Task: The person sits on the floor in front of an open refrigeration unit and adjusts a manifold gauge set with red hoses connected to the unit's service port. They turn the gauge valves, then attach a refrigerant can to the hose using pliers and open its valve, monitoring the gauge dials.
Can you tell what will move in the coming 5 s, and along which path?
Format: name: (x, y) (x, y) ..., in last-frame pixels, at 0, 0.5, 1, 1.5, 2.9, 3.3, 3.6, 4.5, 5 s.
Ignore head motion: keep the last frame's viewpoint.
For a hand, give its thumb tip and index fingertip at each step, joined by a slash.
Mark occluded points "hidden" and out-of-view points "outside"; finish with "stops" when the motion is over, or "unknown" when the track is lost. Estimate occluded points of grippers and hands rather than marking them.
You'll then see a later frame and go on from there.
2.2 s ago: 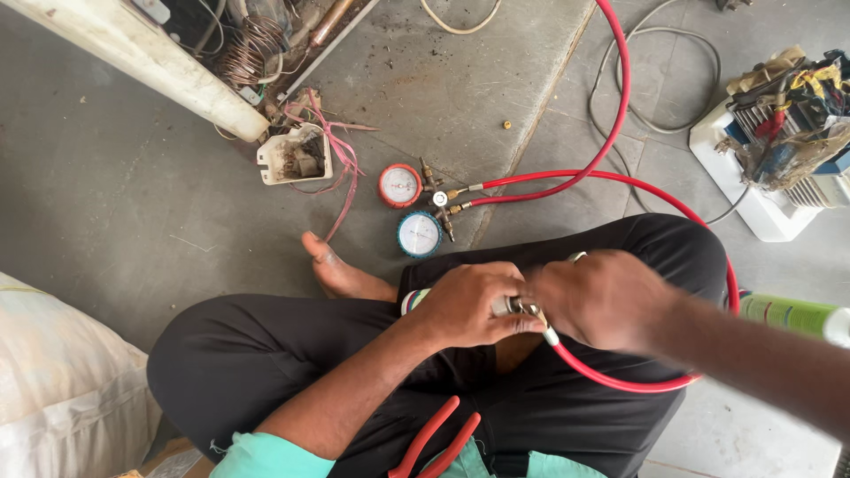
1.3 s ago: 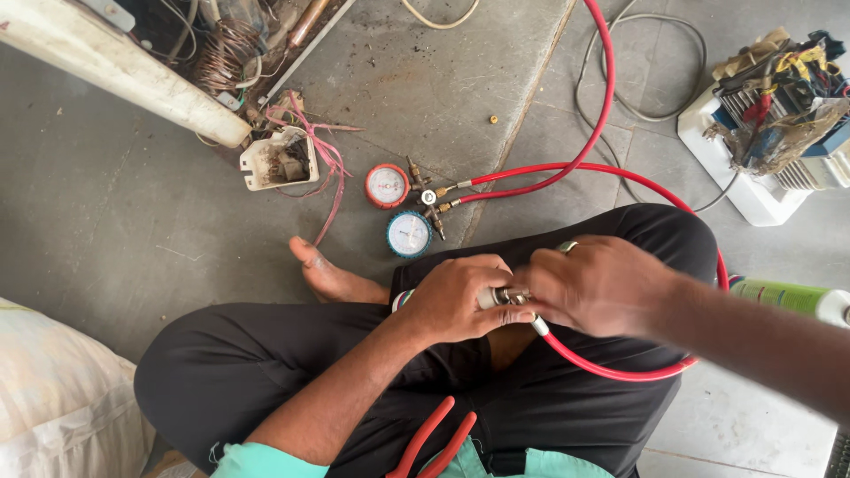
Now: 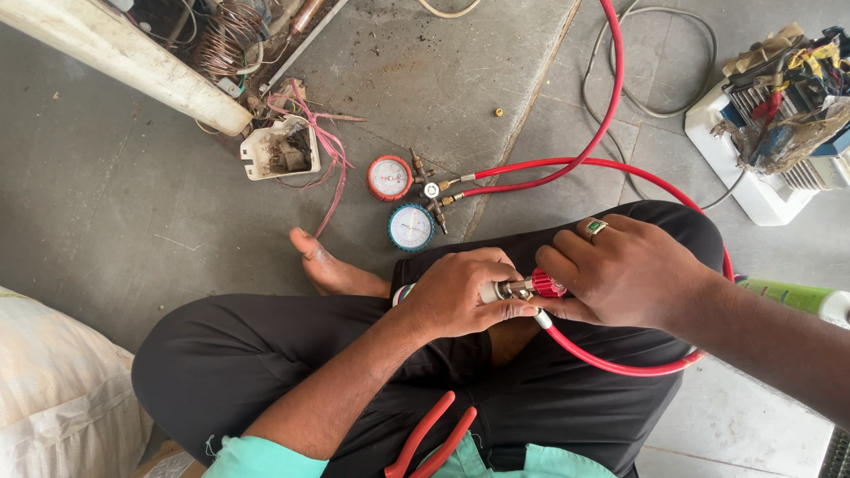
right hand: (534, 303)/(549, 260) (534, 301)/(563, 268) (528, 277)/(591, 316) (538, 298)/(572, 290) (557, 290)/(527, 259) (546, 307)/(515, 273) (543, 305)/(537, 268) (549, 298)/(525, 267) (541, 306)/(524, 284)

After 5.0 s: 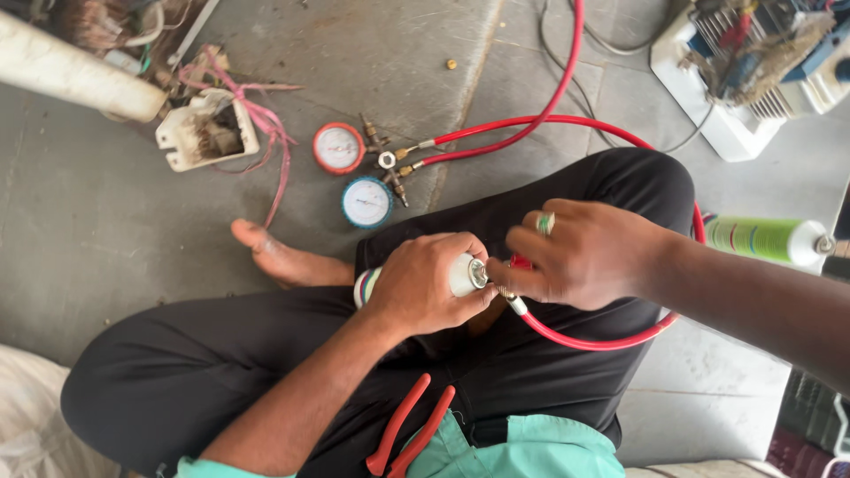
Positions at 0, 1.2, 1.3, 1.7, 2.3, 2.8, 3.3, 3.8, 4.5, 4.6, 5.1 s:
red-handled pliers: (402, 438) (389, 462) (389, 461) (429, 391) (462, 305) (452, 313) (449, 315) (461, 315) stops
manifold gauge set with red hoses: (364, 171) (364, 171) (364, 171) (366, 168) (353, 177) (343, 212) (346, 217) (357, 219) stops
left hand: (497, 288)/(479, 261) (357, 188)/(325, 164) (361, 178)/(314, 164) (376, 180)/(355, 170) (360, 195)/(352, 181) (349, 245)/(349, 214) (364, 253)/(354, 220) (375, 258)/(366, 221) stops
right hand: (510, 277)/(491, 255) (425, 452)/(406, 434) (419, 452)/(401, 435) (470, 391)/(433, 383) (492, 361)/(451, 329) (477, 358)/(447, 340) (475, 360)/(445, 343) (502, 379)/(472, 343) (482, 379)/(461, 356) stops

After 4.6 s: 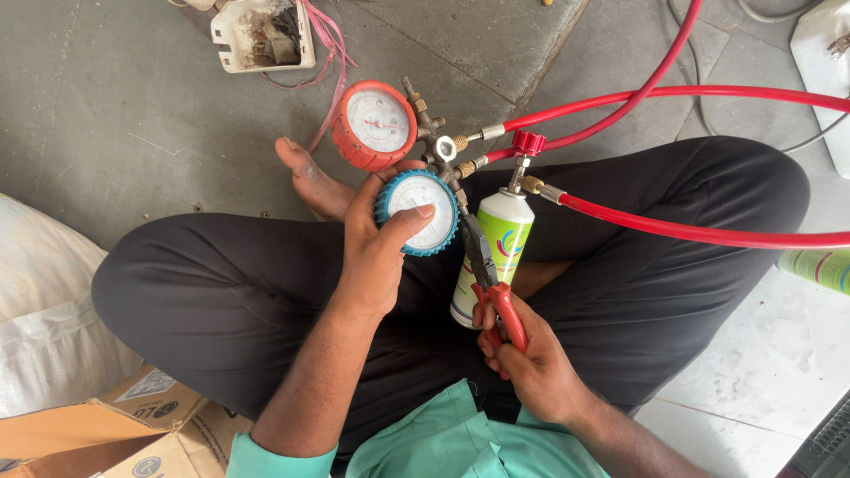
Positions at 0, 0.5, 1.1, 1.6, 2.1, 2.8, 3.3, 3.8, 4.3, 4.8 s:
green and white refrigerant can with red valve: (497, 252) (497, 252) (497, 252) (497, 252) (497, 252) (497, 252) (489, 266) (511, 279) (522, 326) (527, 320)
red-handled pliers: (493, 292) (493, 293) (493, 290) (497, 283) (489, 290) (475, 297) (515, 322) (593, 371) (576, 397) (576, 397)
manifold gauge set with red hoses: (410, 162) (412, 164) (414, 164) (420, 156) (417, 128) (444, 85) stops
left hand: (425, 211)/(420, 170) (428, 210)/(421, 170) (428, 213)/(424, 168) (432, 206)/(428, 162) (424, 170)/(423, 133) (441, 119)/(407, 81) (529, 220)/(511, 183) (545, 289)/(548, 219) (549, 364)/(590, 328) (551, 360)/(597, 305)
right hand: (503, 357)/(487, 330) (505, 358)/(487, 328) (515, 372)/(501, 331) (518, 369)/(504, 323) (487, 346)/(460, 298) (490, 349)/(461, 299) (533, 352)/(510, 327) (627, 378)/(642, 362) (603, 348)/(586, 339) (593, 330)/(574, 354)

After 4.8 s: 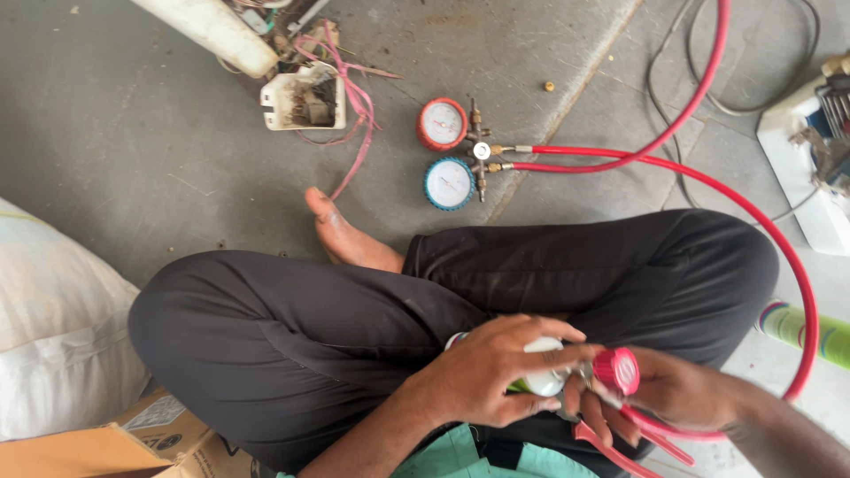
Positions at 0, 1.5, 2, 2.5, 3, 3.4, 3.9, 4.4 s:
green and white refrigerant can with red valve: (529, 366) (522, 373) (461, 298) (429, 312) (441, 310) stops
left hand: (550, 407)/(593, 355) (603, 409)/(587, 377) (551, 348)/(535, 307) (517, 356)/(503, 320) (522, 359)/(514, 326) stops
right hand: (590, 380)/(572, 403) (612, 390)/(650, 425) (591, 341)/(603, 295) (568, 362)/(555, 343) (569, 381)/(549, 346) (576, 374)/(545, 355) (560, 363)/(558, 333) (561, 363)/(547, 337)

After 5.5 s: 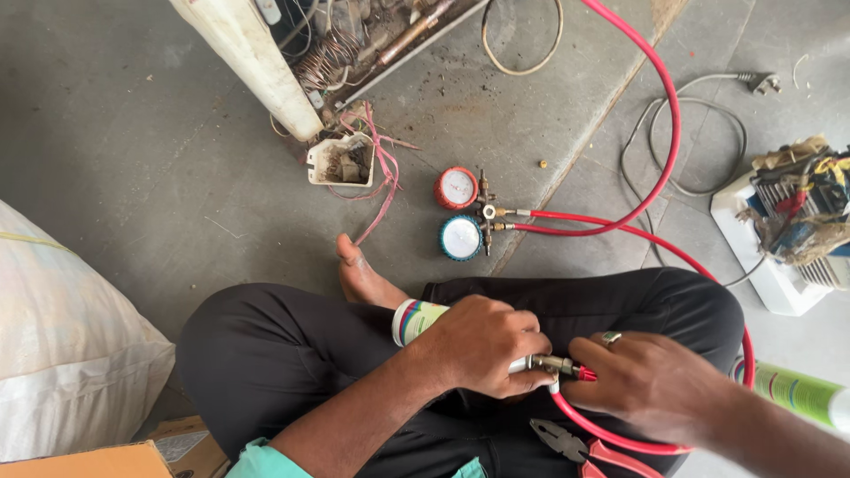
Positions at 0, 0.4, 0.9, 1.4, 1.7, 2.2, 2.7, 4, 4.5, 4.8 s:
green and white refrigerant can with red valve: (475, 343) (479, 352) (477, 357) (477, 360) (475, 356) (472, 350) (469, 354) (481, 361) (511, 363) (519, 354)
left hand: (547, 384)/(532, 357) (552, 392)/(539, 365) (554, 392)/(539, 368) (553, 401)/(539, 373) (553, 392)/(536, 367) (546, 391)/(531, 367) (546, 398)/(533, 370) (556, 398)/(548, 379) (507, 407)/(541, 339) (523, 398)/(539, 323)
right hand: (589, 397)/(576, 388) (586, 407)/(568, 394) (591, 409)/(587, 396) (592, 428)/(580, 419) (585, 409)/(570, 374) (575, 401)/(576, 382) (584, 412)/(580, 395) (573, 403)/(567, 372) (544, 369)/(549, 351) (549, 348)/(553, 349)

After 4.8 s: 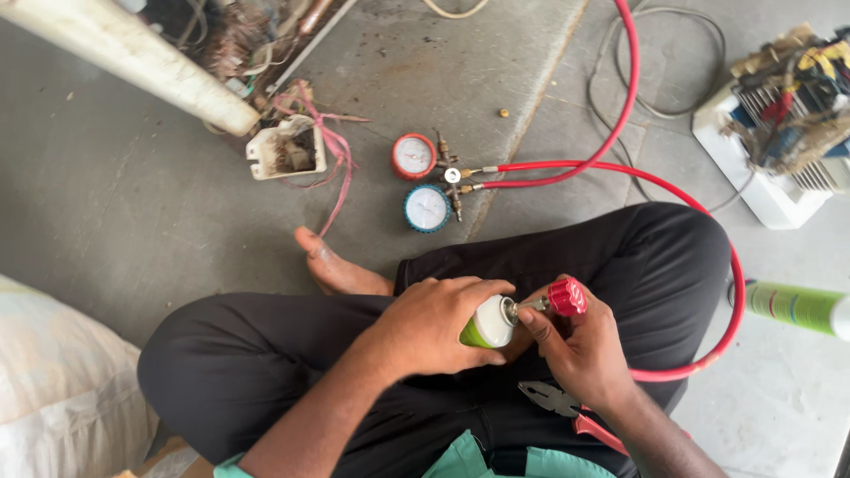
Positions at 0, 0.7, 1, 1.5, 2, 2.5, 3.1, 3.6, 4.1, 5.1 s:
green and white refrigerant can with red valve: (489, 324) (652, 397) (709, 422) (695, 424) (690, 418) (679, 423) (704, 445) (709, 441) hidden hidden
manifold gauge set with red hoses: (430, 181) (430, 181) (430, 181) (430, 181) (430, 181) (430, 181) (430, 181) (430, 181) (430, 181) (413, 162)
left hand: (499, 367)/(509, 288) (469, 275)/(462, 234) (430, 244)/(422, 215) (433, 252)/(425, 223) (431, 259)/(423, 228) (435, 266)/(428, 228) (436, 269)/(427, 229) (430, 266)/(421, 229) (415, 252)/(394, 232) (391, 190)/(375, 197)
right hand: (521, 312)/(526, 311) (741, 395)/(765, 377) (706, 414)/(732, 411) (688, 407)/(689, 382) (673, 357)/(667, 338) (624, 381)/(614, 353) (632, 475)/(609, 444) (754, 396)/(755, 371) (473, 180)/(469, 156) (451, 168)/(451, 148)

